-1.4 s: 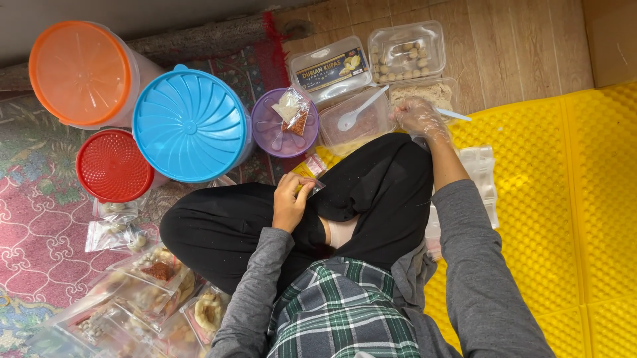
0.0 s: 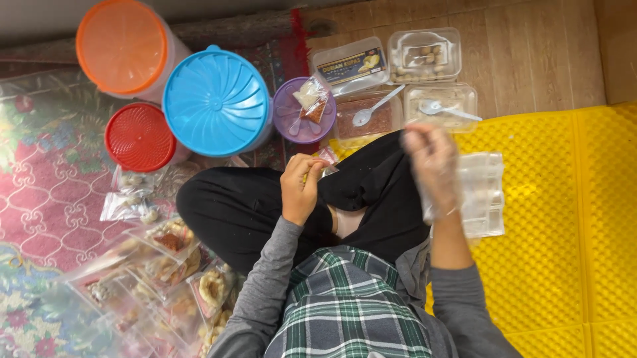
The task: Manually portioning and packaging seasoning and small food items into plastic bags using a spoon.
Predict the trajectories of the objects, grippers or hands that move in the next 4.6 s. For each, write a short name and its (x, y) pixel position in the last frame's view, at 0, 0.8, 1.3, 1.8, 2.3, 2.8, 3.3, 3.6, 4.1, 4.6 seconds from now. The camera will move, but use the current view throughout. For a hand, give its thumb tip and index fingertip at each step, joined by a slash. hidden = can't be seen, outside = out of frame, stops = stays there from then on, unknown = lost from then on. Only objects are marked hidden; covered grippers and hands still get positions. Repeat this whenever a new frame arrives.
small clear plastic bag: (324, 169) (296, 205) (293, 197) (303, 211) (310, 212) (311, 212) (311, 212) (311, 207) (314, 176) (307, 163)
left hand: (320, 160)/(326, 166) (296, 205)/(294, 199) (303, 209)/(301, 207) (307, 221)/(302, 224) (322, 219)/(313, 199) (324, 219)/(318, 199) (326, 221)/(314, 201) (323, 213)/(314, 197) (322, 194)/(317, 174) (321, 172)/(311, 152)
right hand: (409, 134)/(408, 127) (294, 202)/(304, 186) (294, 211)/(300, 215) (305, 213)/(313, 216) (312, 215)/(311, 203) (314, 214)/(311, 196) (312, 213)/(315, 192) (314, 207)/(315, 191) (312, 187)/(317, 167) (364, 91)/(367, 89)

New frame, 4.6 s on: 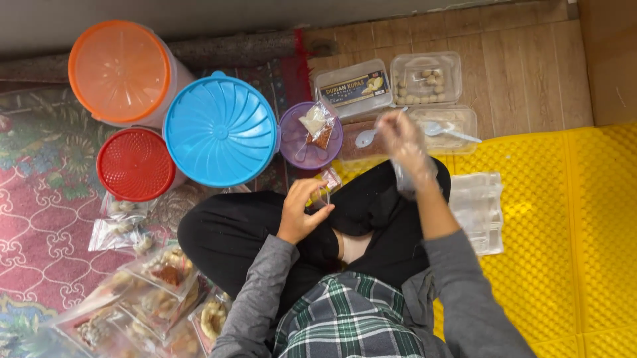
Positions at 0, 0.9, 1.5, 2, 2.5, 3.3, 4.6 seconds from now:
small clear plastic bag: (320, 196) (308, 186) (323, 198) (343, 190) (341, 180) (314, 179) (301, 163)
clear lid with durian label: (352, 88) (413, 89) (439, 127) (452, 129) stops
left hand: (334, 205)/(325, 185) (320, 191)/(314, 166) (313, 185)/(317, 171) (338, 193)/(342, 183) (349, 192)/(330, 160) (327, 182)/(311, 165) (311, 167)/(298, 152)
right hand: (376, 122)/(378, 118) (447, 72)/(443, 62) (446, 106)/(449, 90) (376, 118)/(373, 112) (346, 188)/(351, 190) (387, 108)/(390, 106) (370, 90)/(363, 86)

